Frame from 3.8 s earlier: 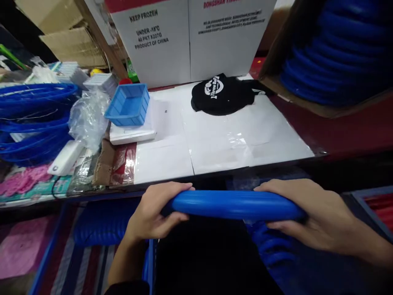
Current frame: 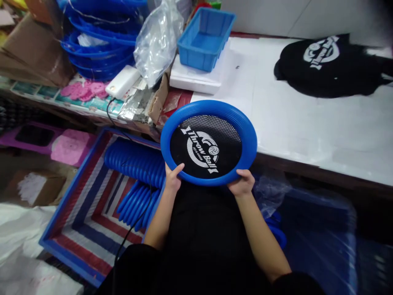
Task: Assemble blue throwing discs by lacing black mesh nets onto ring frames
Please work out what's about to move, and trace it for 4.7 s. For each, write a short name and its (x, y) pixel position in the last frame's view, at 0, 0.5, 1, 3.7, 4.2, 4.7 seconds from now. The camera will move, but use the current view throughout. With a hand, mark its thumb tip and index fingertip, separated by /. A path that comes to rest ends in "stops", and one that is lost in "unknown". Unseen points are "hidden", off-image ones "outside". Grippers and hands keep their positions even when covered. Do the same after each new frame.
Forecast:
blue throwing disc with black mesh: (209, 143) (186, 156) (80, 209) hidden hidden hidden
left hand: (183, 163)/(176, 153) (168, 167)/(161, 163) (100, 236)/(84, 233) (303, 147)/(302, 142) unknown
right hand: (235, 166)/(228, 164) (195, 188)/(211, 177) (109, 197)/(89, 203) (276, 240)/(280, 246) unknown

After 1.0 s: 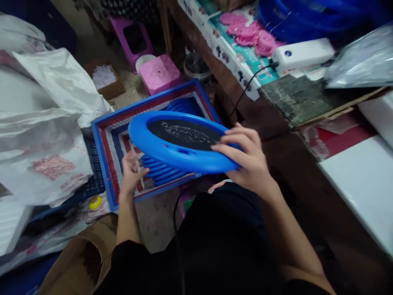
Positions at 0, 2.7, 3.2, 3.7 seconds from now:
left hand: (153, 165)/(137, 148) outside unknown
right hand: (218, 155)/(208, 146) (247, 293)/outside unknown

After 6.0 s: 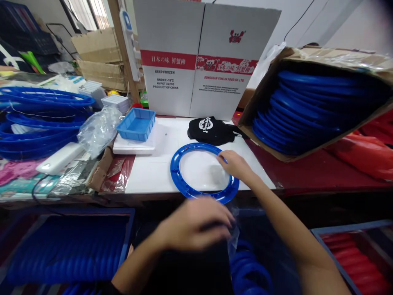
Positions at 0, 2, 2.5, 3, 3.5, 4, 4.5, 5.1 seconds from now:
blue plastic ring frame: (204, 173) (206, 163) (217, 172) (207, 170) (203, 164) (202, 164) (206, 169) (206, 169)
left hand: (227, 236)/(236, 228) (178, 165)/(178, 160) (185, 176)/(183, 175) (182, 178)/(183, 179) (182, 179)/(187, 178) (183, 181)/(187, 180) (184, 181)/(186, 183) (184, 184)/(187, 184)

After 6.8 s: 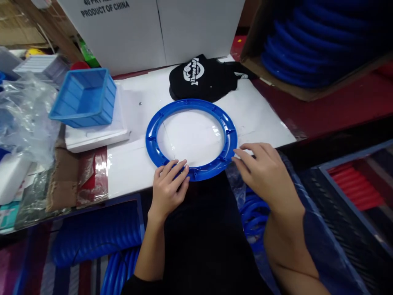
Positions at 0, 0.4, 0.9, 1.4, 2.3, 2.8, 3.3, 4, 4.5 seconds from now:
thin silver wire: hidden (256, 169) (210, 174) (244, 180) (249, 177) (249, 180) (256, 179) (260, 174) (266, 166)
left hand: (186, 176)/(191, 168) (186, 176)/(191, 168) (187, 177)/(192, 168) (185, 180)/(191, 173) (187, 180)/(190, 173) (190, 177)/(192, 174) (197, 168)/(197, 171) (204, 174)/(205, 172) (207, 170)/(207, 173)
right hand: (237, 158)/(232, 153) (317, 173)/(310, 172) (225, 180)/(217, 174) (196, 170)/(192, 173) (207, 168)/(202, 169) (207, 170)/(200, 170) (210, 172)/(201, 169) (219, 168)/(213, 161) (224, 168)/(218, 163)

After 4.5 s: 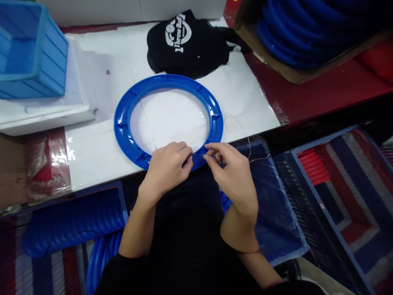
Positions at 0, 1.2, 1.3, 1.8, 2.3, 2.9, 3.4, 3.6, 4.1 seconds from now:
thin silver wire: (249, 151) (239, 160) (239, 159) (240, 145) (242, 156) (237, 137) (243, 137) (245, 142) (240, 130)
left hand: (189, 156)/(189, 159) (188, 161)/(190, 163) (189, 162)/(190, 164) (187, 163)/(189, 165) (194, 160)/(194, 162) (191, 164)/(191, 167) (193, 165)/(193, 166) (197, 159)/(196, 158) (194, 161)/(196, 162)
right hand: (206, 154)/(200, 148) (202, 157)/(192, 157) (201, 158)/(193, 156) (205, 151)/(201, 151) (205, 157)/(199, 153) (208, 149)/(207, 150) (207, 150)/(207, 153) (208, 151)/(205, 154) (215, 147)/(211, 152)

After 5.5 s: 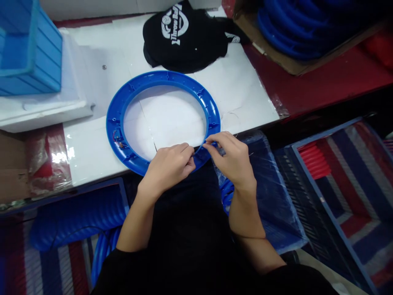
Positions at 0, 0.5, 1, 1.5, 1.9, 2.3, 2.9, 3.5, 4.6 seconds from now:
thin silver wire: (230, 127) (237, 142) (225, 125) (222, 128) (198, 147) stops
right hand: (207, 143)/(204, 145) (201, 155)/(196, 153) (208, 144)/(206, 146) (205, 146)/(206, 149) (207, 145)/(207, 148) (202, 146)/(207, 147) (205, 147)/(207, 150) (207, 146)/(208, 151) (204, 144)/(205, 148)

